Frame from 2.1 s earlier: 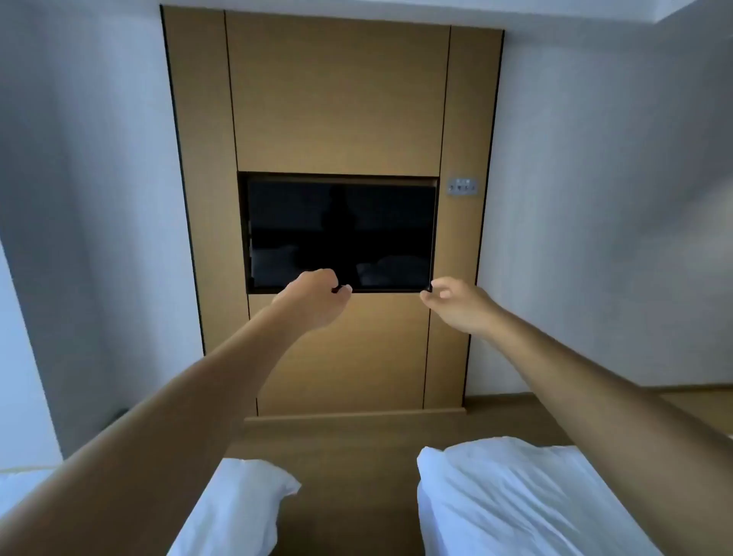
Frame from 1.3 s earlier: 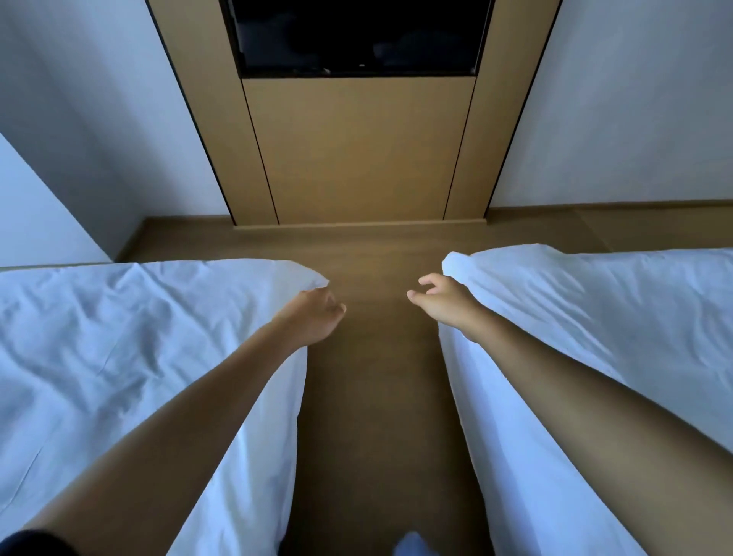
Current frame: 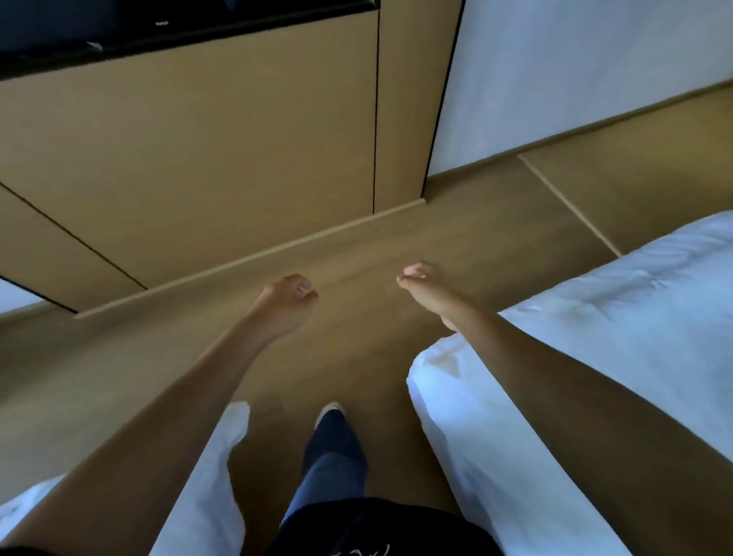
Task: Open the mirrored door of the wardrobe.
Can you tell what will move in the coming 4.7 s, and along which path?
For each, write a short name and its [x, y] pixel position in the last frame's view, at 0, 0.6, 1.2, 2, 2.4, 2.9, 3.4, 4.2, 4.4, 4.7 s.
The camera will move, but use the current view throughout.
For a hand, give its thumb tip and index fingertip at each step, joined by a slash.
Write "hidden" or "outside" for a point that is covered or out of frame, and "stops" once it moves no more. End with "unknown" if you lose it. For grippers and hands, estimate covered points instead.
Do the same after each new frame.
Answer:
left hand: [312, 293]/[311, 293] [427, 130]/[424, 135] [582, 50]/[580, 55] [713, 10]/[708, 18] outside outside outside outside outside outside
right hand: [400, 277]/[408, 276] [480, 153]/[483, 157] [618, 83]/[618, 91] outside outside outside outside outside outside outside

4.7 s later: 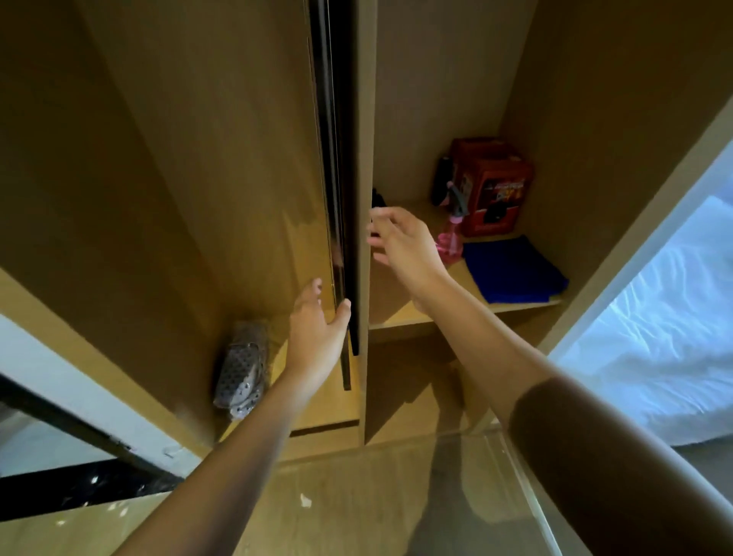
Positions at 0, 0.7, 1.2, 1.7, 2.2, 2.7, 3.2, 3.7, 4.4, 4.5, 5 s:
full-length mirror door: [336, 172] [327, 126] [326, 120] [332, 128] [349, 170] [354, 153] [373, 123] [361, 116] [341, 107] [339, 106] [336, 114]
left hand: [346, 297]/[318, 276] [342, 236]/[328, 215] [339, 265]/[337, 256] [359, 299]/[342, 275] [379, 366]/[363, 348] [411, 377]/[381, 340] [489, 374]/[445, 310] [512, 349]/[480, 272] [251, 233]/[180, 138] [255, 238]/[195, 138] [270, 232]/[244, 135]
right hand: [374, 213]/[365, 211] [314, 127]/[326, 111] [320, 148]/[325, 143] [331, 177]/[339, 159] [347, 240]/[359, 169] [386, 252]/[390, 197] [493, 225]/[538, 135] [530, 180]/[557, 124] [428, 214]/[478, 98] [419, 224]/[473, 102] [421, 215]/[469, 101]

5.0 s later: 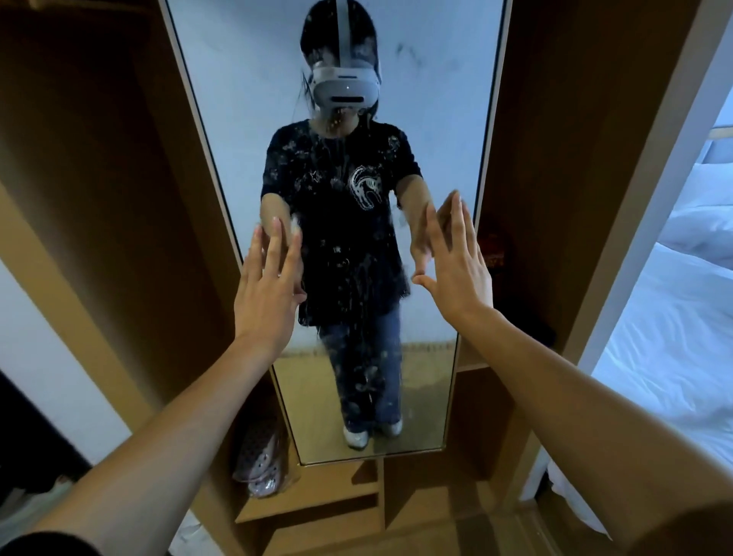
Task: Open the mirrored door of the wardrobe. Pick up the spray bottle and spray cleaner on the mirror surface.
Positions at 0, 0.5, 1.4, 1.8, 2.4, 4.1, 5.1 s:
full-length mirror door: [350, 212] [353, 194] stops
pink spray bottle: [450, 303] [450, 303] [450, 303] [450, 303] [450, 303] [449, 292] [480, 289]
left hand: [304, 295]/[291, 230] [305, 276]/[295, 214] [337, 297]/[326, 246] [398, 363]/[376, 316] [498, 360]/[472, 321] [461, 304]/[453, 297] [496, 304]/[486, 292]
right hand: [414, 276]/[436, 202] [407, 257]/[424, 188] [421, 282]/[432, 221] [470, 346]/[489, 292] [518, 328]/[529, 288] [437, 292]/[436, 274] [468, 287]/[462, 265]

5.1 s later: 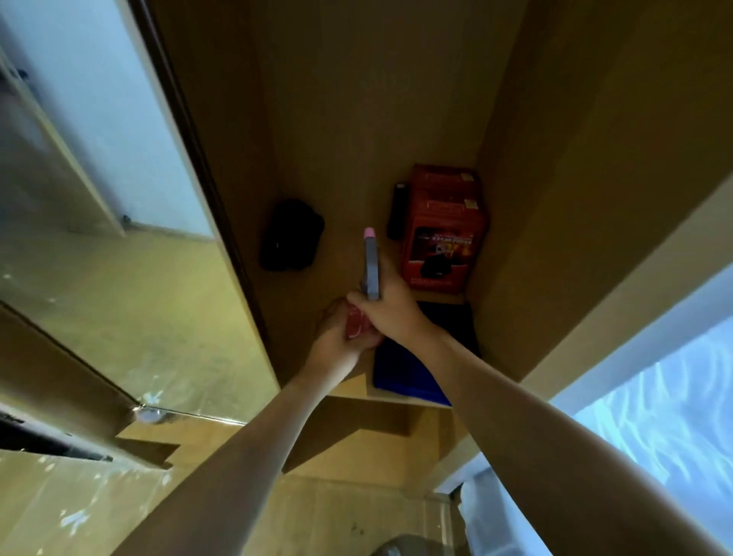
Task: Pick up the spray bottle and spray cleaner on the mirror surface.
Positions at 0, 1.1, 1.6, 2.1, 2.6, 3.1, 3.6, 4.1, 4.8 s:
pink spray bottle: [364, 300] outside outside outside hidden hidden hidden hidden hidden
left hand: [383, 330]/[375, 306] outside outside outside unknown
right hand: [347, 292]/[357, 251] outside/[62, 498] outside outside unknown

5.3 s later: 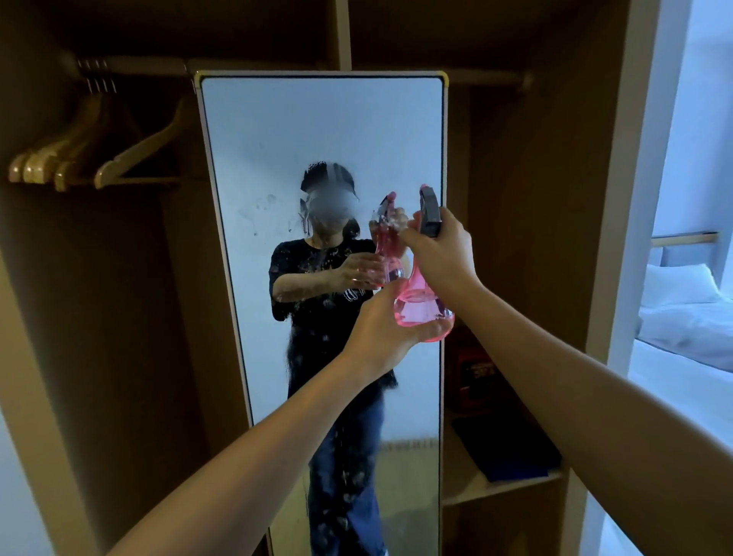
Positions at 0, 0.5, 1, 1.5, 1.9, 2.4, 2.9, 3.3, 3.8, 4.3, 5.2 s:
pink spray bottle: [423, 287] [428, 325] [427, 357] [396, 373] [360, 378] [316, 393] [285, 423] [287, 456] [312, 488] [341, 495] [426, 501]
left hand: [448, 323]/[434, 291] [453, 363]/[441, 331] [456, 393]/[430, 358] [427, 408]/[396, 373] [389, 412]/[361, 375] [345, 426]/[316, 390] [309, 457]/[287, 424] [309, 494]/[287, 450] [335, 532]/[312, 483] [368, 545]/[341, 487] [451, 550]/[432, 505]
right hand: [404, 228]/[412, 226] [406, 269]/[416, 271] [407, 302]/[410, 300] [369, 315]/[374, 311] [331, 318]/[338, 312] [288, 340]/[291, 336] [257, 367]/[260, 357] [261, 396]/[268, 385] [287, 425]/[291, 417] [321, 432]/[328, 422] [409, 436]/[412, 432]

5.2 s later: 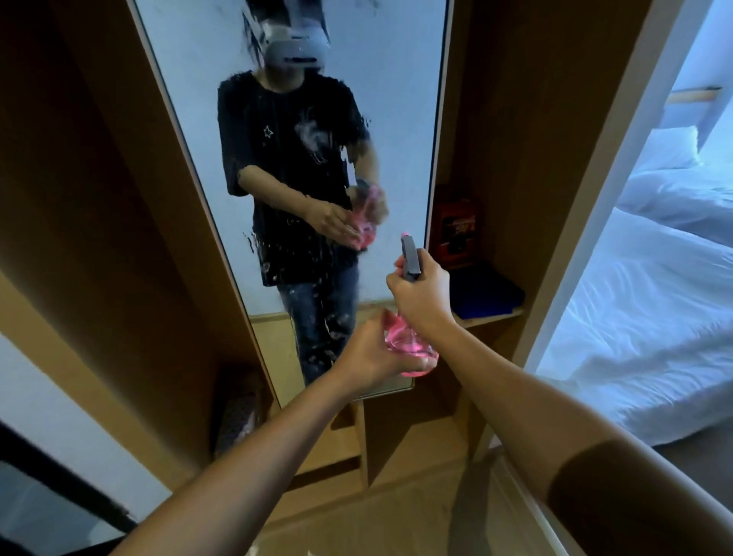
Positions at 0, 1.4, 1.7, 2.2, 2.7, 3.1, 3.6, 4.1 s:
pink spray bottle: [410, 328] [405, 389] [387, 398] [348, 409] [321, 423] [318, 449] [328, 465] [349, 470]
left hand: [431, 363]/[416, 330] [433, 413]/[419, 383] [418, 420]/[399, 384] [378, 429]/[352, 390] [346, 443]/[326, 409] [348, 473]/[320, 431] [349, 492]/[329, 452] [368, 496]/[356, 457]
right hand: [395, 275]/[398, 271] [379, 345]/[381, 333] [361, 352]/[363, 347] [318, 366]/[318, 353] [286, 385]/[287, 369] [288, 407]/[290, 395] [306, 422]/[308, 411] [335, 417]/[336, 416]

